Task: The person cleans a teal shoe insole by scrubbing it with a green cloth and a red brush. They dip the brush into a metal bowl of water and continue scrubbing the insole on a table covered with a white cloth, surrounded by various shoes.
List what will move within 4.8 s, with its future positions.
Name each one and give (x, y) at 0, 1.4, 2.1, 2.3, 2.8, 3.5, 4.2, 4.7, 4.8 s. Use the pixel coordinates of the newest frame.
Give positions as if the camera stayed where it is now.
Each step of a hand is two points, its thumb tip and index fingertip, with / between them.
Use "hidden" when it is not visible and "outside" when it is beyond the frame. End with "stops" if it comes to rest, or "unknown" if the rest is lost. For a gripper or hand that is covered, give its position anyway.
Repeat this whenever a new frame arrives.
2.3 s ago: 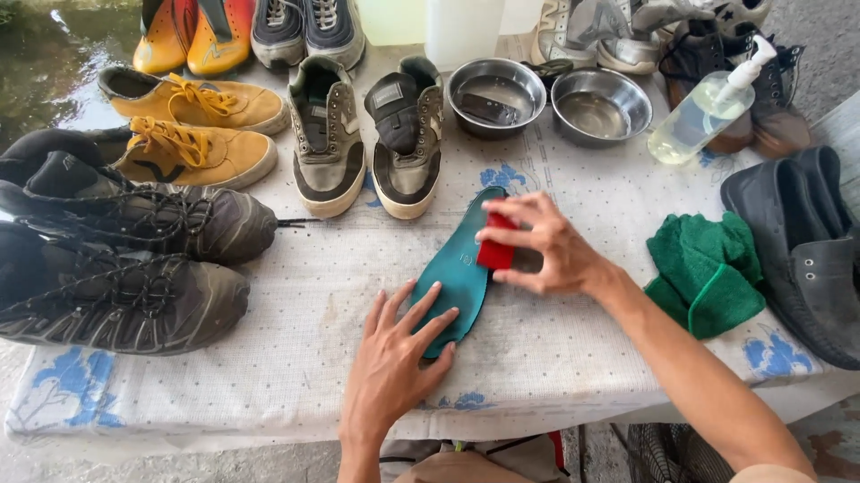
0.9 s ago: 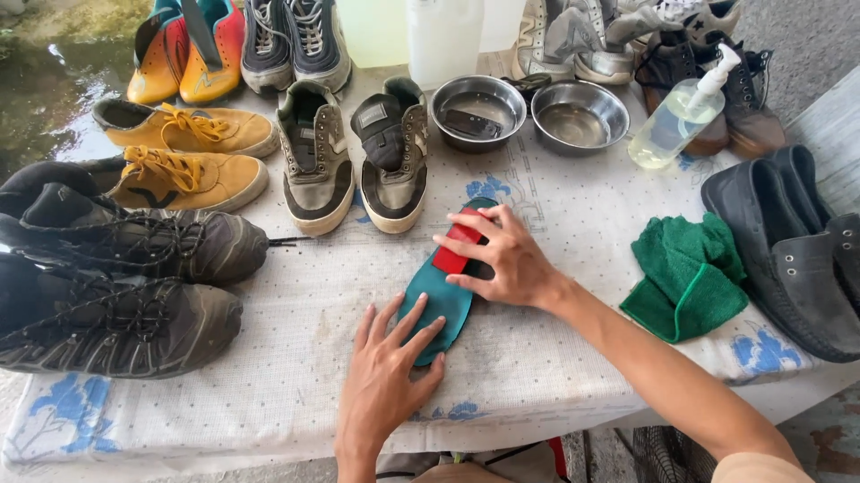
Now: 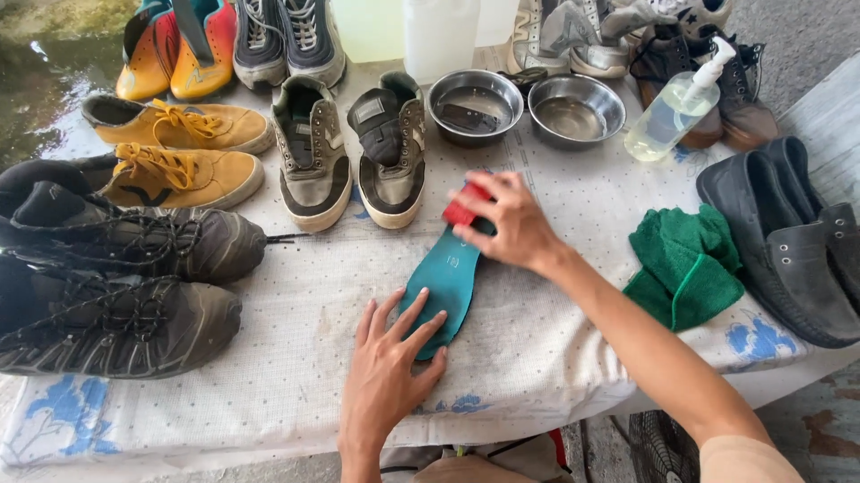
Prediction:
teal shoe insole: (445, 278) (447, 277) (445, 279) (443, 278) (445, 278) (451, 274) (452, 277) (456, 279) (464, 282)
red scrub brush: (468, 207) (481, 214) (473, 237) (459, 255) (484, 234) (495, 202) (498, 227) (480, 211) (489, 195)
left hand: (446, 348)/(445, 315) (446, 347)/(445, 315) (445, 348)/(444, 316) (446, 347)/(445, 314) (446, 349)/(445, 316) (446, 348)/(445, 316) (445, 349)/(445, 315) (459, 360)/(453, 325) (469, 379)/(461, 331)
right hand: (453, 237)/(446, 199) (474, 238)/(468, 203) (464, 273)/(454, 232) (453, 283)/(441, 241) (481, 261)/(468, 222) (482, 241)/(477, 206) (495, 253)/(482, 219) (469, 231)/(477, 189) (470, 226)/(480, 185)

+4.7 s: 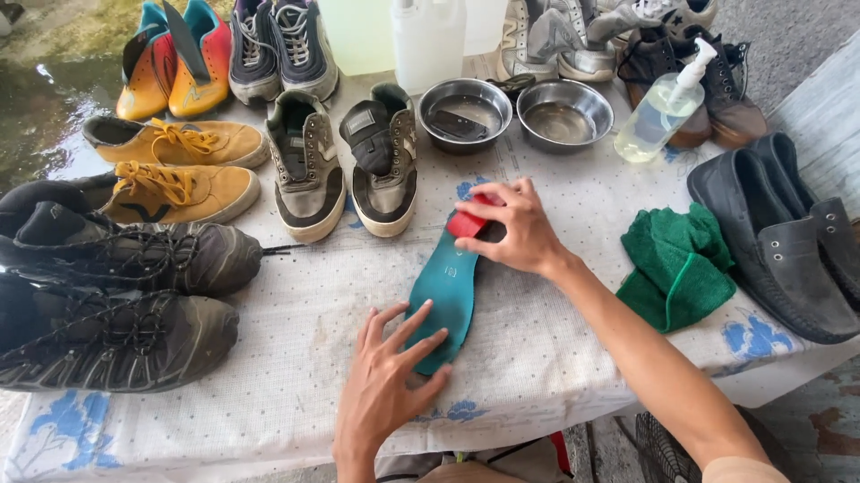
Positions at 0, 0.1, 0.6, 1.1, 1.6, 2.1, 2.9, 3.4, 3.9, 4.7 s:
teal shoe insole: (447, 287) (455, 290) (464, 297) (464, 299) (465, 300) (464, 298) stops
red scrub brush: (470, 219) (479, 203) (465, 215) (459, 227) (451, 236) (479, 228) (492, 236) (496, 220) (503, 183) (480, 191)
left hand: (452, 368)/(446, 333) (462, 386)/(453, 339) (470, 411)/(461, 348) (470, 407)/(460, 349) (468, 401)/(460, 349) (460, 384)/(459, 349) (461, 384)/(458, 348) (459, 382)/(457, 347) (458, 383)/(458, 348) (461, 390)/(458, 351)
right hand: (460, 239)/(467, 197) (461, 234)/(470, 193) (452, 235)/(455, 200) (449, 251)/(450, 210) (441, 254)/(446, 207) (470, 247)/(473, 203) (488, 262)/(475, 223) (490, 240)/(481, 201) (480, 202)/(492, 170) (467, 230)/(464, 190)

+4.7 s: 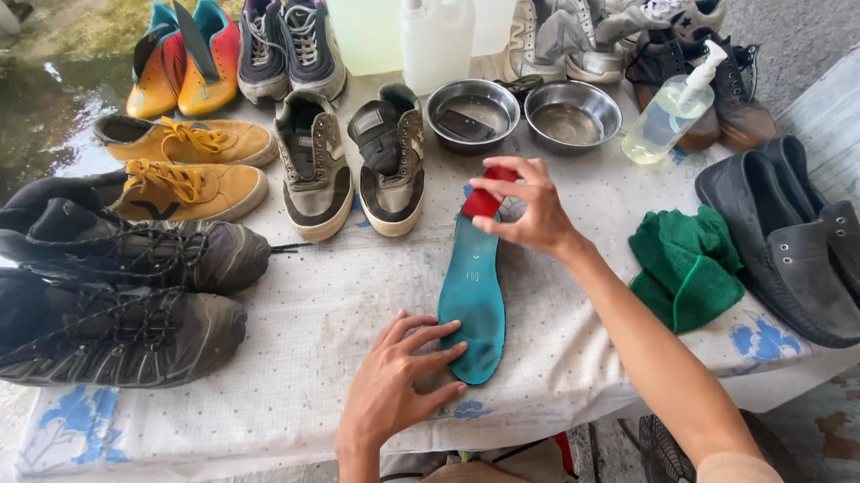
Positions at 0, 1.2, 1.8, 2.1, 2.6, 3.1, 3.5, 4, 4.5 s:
red scrub brush: (489, 193) (469, 219) (460, 279) (498, 203) (480, 250) (481, 265) (495, 249) (487, 270) (479, 270)
left hand: (470, 390)/(467, 351) (502, 362)/(491, 334) (494, 364)/(494, 340) stops
right hand: (476, 231)/(473, 192) (466, 251)/(453, 210) (463, 309)/(441, 268) (489, 231)/(480, 189) (483, 276)/(464, 231) (484, 289)/(467, 240) (498, 276)/(480, 229) (494, 294)/(472, 250) (486, 299)/(462, 269)

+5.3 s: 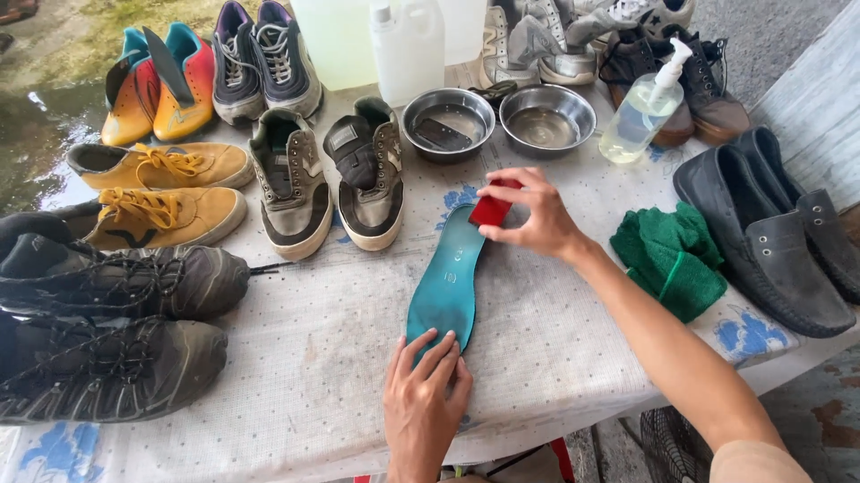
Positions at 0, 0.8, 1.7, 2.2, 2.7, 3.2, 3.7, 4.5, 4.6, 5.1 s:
red scrub brush: (494, 205) (463, 208) (454, 225) (471, 213) (470, 200) (469, 199) (471, 207) (499, 205) (493, 214) (481, 238)
left hand: (460, 357)/(459, 345) (460, 357)/(461, 346) (458, 359)/(459, 346) (452, 351)/(436, 311) stops
right hand: (482, 235)/(478, 198) (450, 239)/(447, 202) (448, 262)/(438, 225) (464, 247)/(456, 208) (454, 231)/(455, 191) (458, 227)/(454, 189) (462, 234)/(458, 195) (485, 236)/(484, 196) (483, 247)/(479, 205) (478, 274)/(469, 226)

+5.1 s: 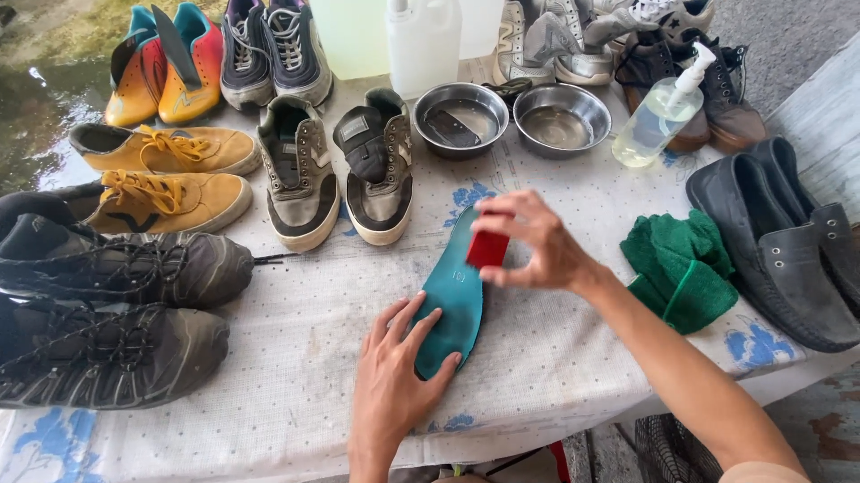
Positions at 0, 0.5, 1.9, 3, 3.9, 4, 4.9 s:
red scrub brush: (489, 240) (481, 277) (471, 273) (477, 204) (477, 218) (493, 195) (509, 208)
right hand: (484, 276)/(477, 227) (481, 308)/(466, 259) (471, 298)/(457, 250) (463, 232)/(463, 194) (467, 246)/(462, 206) (478, 227)/(482, 187) (498, 236)/(495, 195)

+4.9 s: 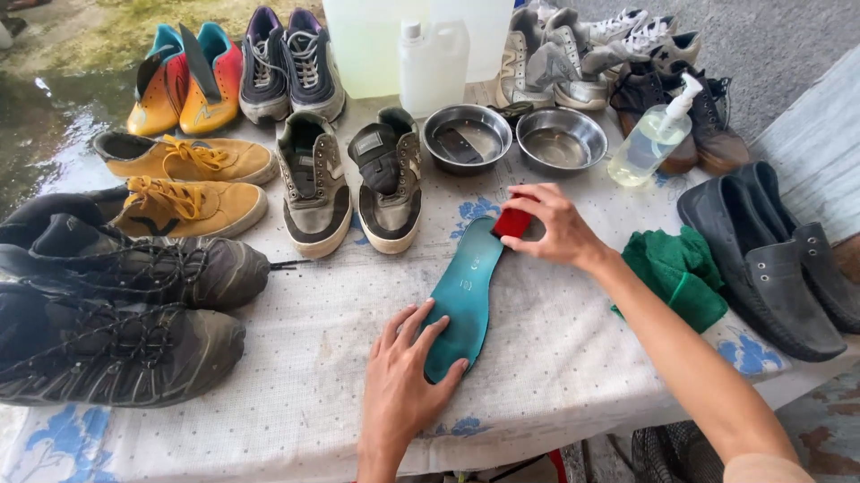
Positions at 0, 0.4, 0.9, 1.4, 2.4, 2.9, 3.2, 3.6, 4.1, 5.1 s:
red scrub brush: (513, 221) (470, 248) (487, 228) (504, 219) (522, 228) (521, 202) (548, 209) (559, 259) stops
green cloth: (675, 276) (675, 276) (675, 276) (675, 276) (675, 276) (675, 276) (675, 276) (675, 276) (681, 270) (476, 298)
left hand: (466, 361)/(447, 321) (468, 361)/(448, 320) (466, 361)/(448, 322) (466, 363)/(448, 323) (466, 360)/(448, 321) (466, 363)/(449, 324) (466, 361)/(447, 321) (466, 362)/(448, 321) (466, 368)/(454, 312) (446, 351)/(446, 334)
right hand: (503, 247)/(500, 209) (465, 271)/(457, 233) (474, 255)/(473, 217) (489, 246)/(488, 208) (507, 254)/(509, 215) (511, 218)/(518, 187) (549, 212)/(550, 185) (564, 289)/(589, 239) (681, 270)/(696, 257) (442, 309)/(440, 290)

